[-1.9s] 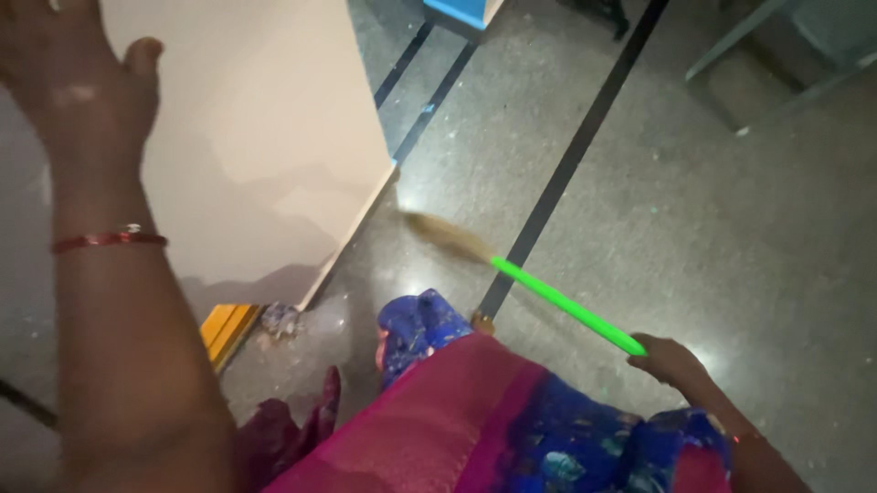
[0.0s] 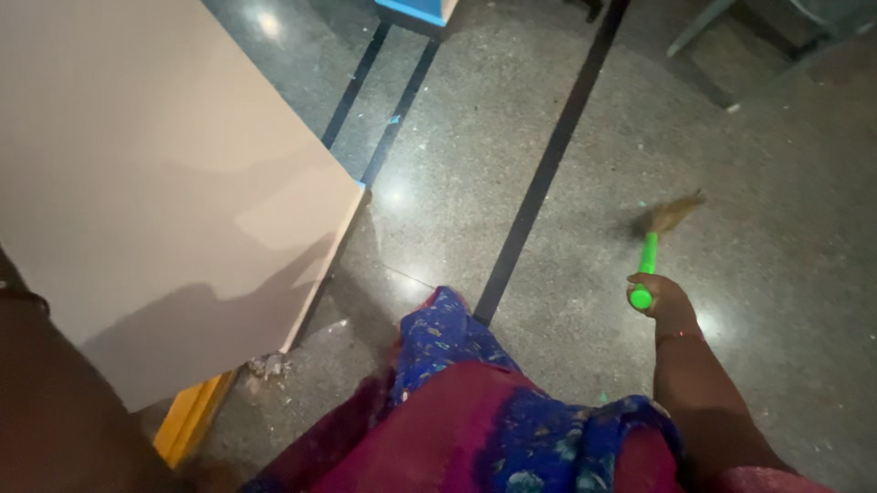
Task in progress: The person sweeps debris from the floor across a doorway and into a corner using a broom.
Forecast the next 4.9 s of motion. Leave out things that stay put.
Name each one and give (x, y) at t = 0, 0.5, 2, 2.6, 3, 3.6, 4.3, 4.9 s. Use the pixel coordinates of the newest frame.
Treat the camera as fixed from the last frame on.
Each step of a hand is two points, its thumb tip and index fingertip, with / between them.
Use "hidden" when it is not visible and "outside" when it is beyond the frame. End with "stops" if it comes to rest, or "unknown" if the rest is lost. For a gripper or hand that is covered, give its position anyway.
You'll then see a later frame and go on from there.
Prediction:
grass broom with green handle: (651, 244) (545, 155) (447, 307) (360, 465) outside outside outside outside
right hand: (629, 267)/(629, 276) (522, 210)/(530, 215) (524, 373)/(514, 337) outside/(436, 466) outside outside outside outside

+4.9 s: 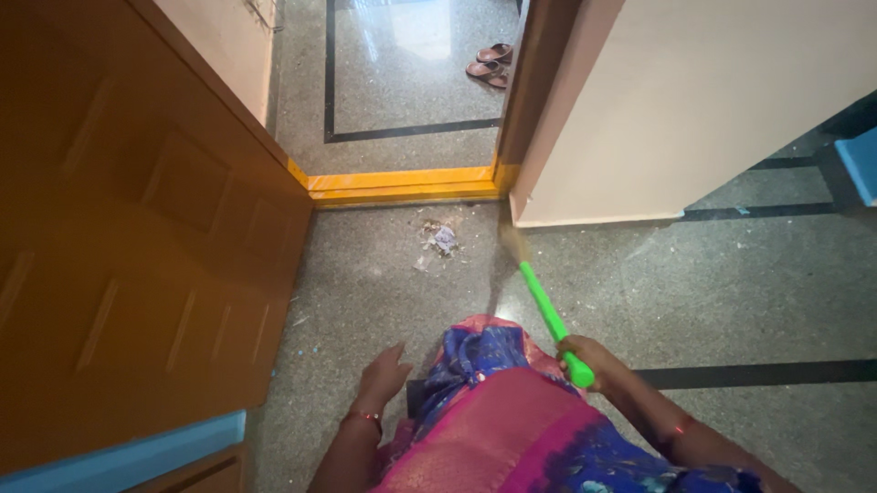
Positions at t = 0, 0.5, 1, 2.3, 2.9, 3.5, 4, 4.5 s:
grass broom with green handle: (539, 293) (555, 302) (536, 290) (540, 286) (555, 255) (579, 223) (557, 214) (523, 220)
left hand: (409, 366)/(399, 344) (418, 352)/(411, 328) (415, 351)/(408, 330) (441, 338)/(429, 315) (435, 332)/(419, 305) (460, 355)/(432, 334) (480, 340)/(448, 318) (504, 336)/(471, 311)
right hand: (559, 346)/(558, 351) (584, 367)/(580, 370) (585, 350)/(578, 358) (584, 355)/(577, 355) (621, 319)/(610, 301) (668, 277)/(646, 249) (644, 259)/(622, 232) (593, 248)/(579, 234)

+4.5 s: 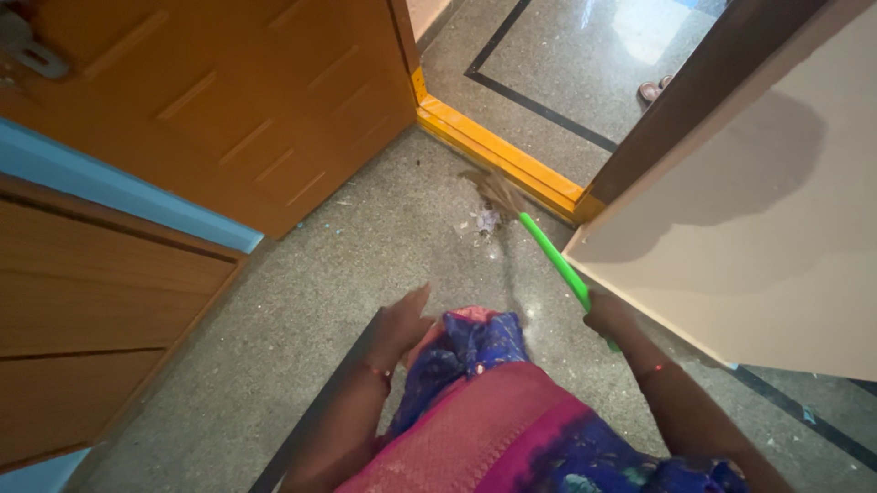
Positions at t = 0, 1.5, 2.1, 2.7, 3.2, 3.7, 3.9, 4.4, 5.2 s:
grass broom with green handle: (548, 249) (548, 306) (544, 294) (529, 265) (512, 249) (444, 183) (448, 210) (455, 256) (455, 295)
left hand: (434, 318)/(428, 281) (423, 332)/(417, 293) (420, 332)/(412, 292) (412, 337)/(405, 307) (387, 337)/(376, 310) (338, 344)/(326, 320) (331, 339)/(319, 317) (336, 277)/(324, 255) (361, 345)/(347, 315)
right hand: (587, 318)/(588, 299) (589, 388)/(587, 364) (588, 370)/(587, 346) (564, 338)/(568, 314) (568, 332)/(571, 300) (484, 233)/(491, 226) (504, 267)/(505, 249) (520, 348)/(528, 336) (493, 359)/(498, 350)

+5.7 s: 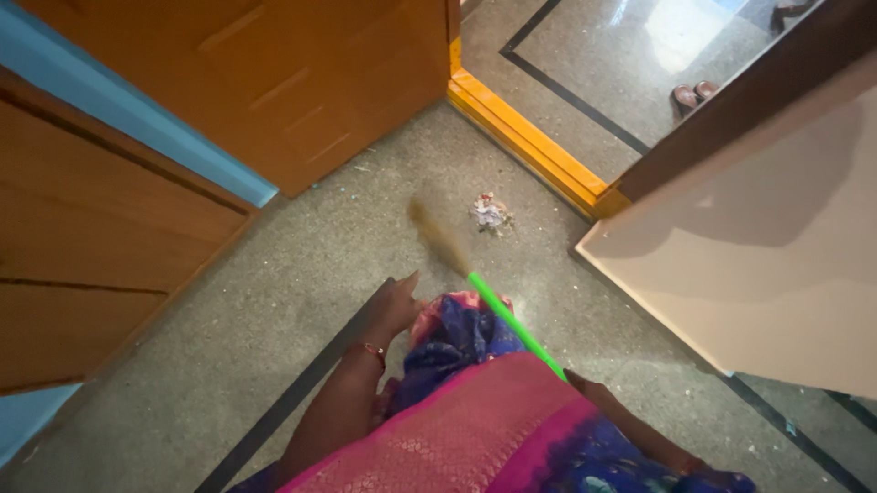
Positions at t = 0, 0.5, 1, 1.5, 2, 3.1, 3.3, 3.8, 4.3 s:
grass broom with green handle: (486, 293) (529, 304) (618, 353) (596, 283) (629, 334) (570, 297) (567, 277) (560, 306) (617, 338)
small pile of dust and paper scraps: (491, 212) (491, 212) (491, 212) (491, 192) stops
left hand: (424, 305)/(414, 272) (473, 314)/(466, 300) (492, 374)/(498, 380) (485, 381)/(490, 385) (480, 373)/(479, 364) (425, 362)/(409, 338) (433, 354)/(419, 332) (419, 343)/(406, 325) (425, 337)/(412, 318)
right hand: (560, 393)/(561, 376) (594, 392)/(594, 364) (719, 425)/(691, 391) (677, 348)/(653, 325) (675, 426)/(678, 412) (584, 341)/(582, 347) (591, 343)/(588, 354) (576, 340)/(574, 348) (644, 402)/(637, 410)

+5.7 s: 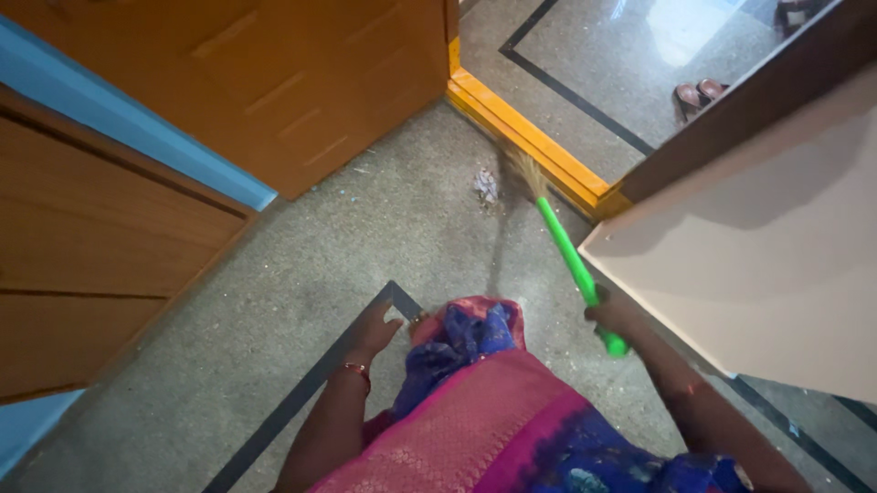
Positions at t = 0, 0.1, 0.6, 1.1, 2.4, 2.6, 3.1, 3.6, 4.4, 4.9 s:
grass broom with green handle: (563, 244) (563, 226) (579, 259) (539, 227) (589, 303) (587, 319) (569, 307) (544, 308) (561, 299) (521, 251)
left hand: (405, 320)/(392, 297) (401, 318)/(389, 297) (367, 333)/(355, 311) (471, 304)/(479, 285) (493, 354)/(495, 364) (492, 361)/(495, 372) (492, 374)/(495, 384) (485, 388)/(489, 399) (441, 385)/(449, 381) (387, 336)/(400, 337)
right hand: (586, 314)/(597, 286) (589, 297)/(594, 275) (643, 358)/(636, 313) (591, 277)/(588, 272) (629, 425)/(631, 395) (612, 427)/(613, 405) (602, 410)/(598, 405) (584, 397)/(581, 393) (601, 393)/(601, 369) (541, 322)/(549, 312)

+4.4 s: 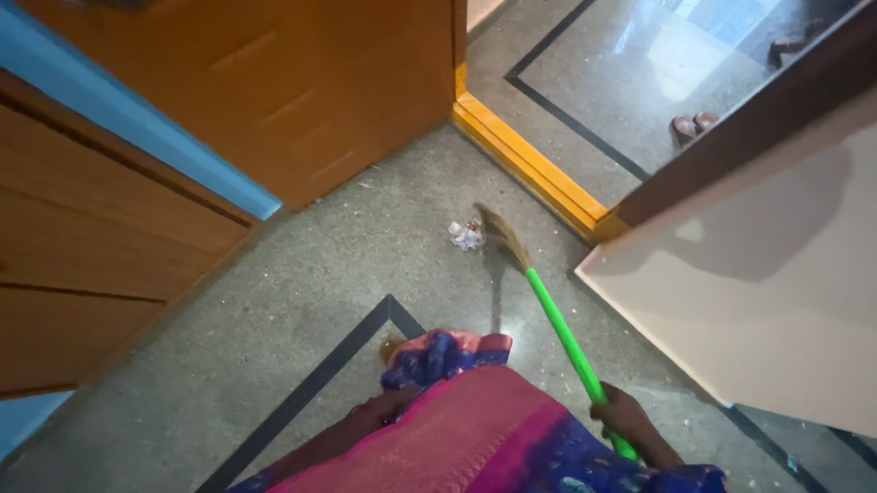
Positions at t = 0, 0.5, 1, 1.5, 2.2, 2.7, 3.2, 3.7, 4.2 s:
grass broom with green handle: (554, 315) (515, 266) (536, 277) (485, 206) (465, 129) (519, 93) (604, 73) (588, 70) (673, 39)
left hand: (431, 395)/(440, 393) (380, 345)/(392, 347) (336, 329)/(349, 335) (301, 306)/(313, 313) (339, 189)/(348, 197) (408, 110)/(416, 119) (445, 63)/(453, 71) outside outside
right hand: (591, 410)/(591, 386) (533, 337)/(541, 326) (529, 350)/(542, 344) (487, 291)/(494, 287) (469, 189)/(470, 193) (516, 149)/(525, 150) (548, 111)/(552, 121) (563, 94)/(565, 105) (658, 101)/(655, 114)

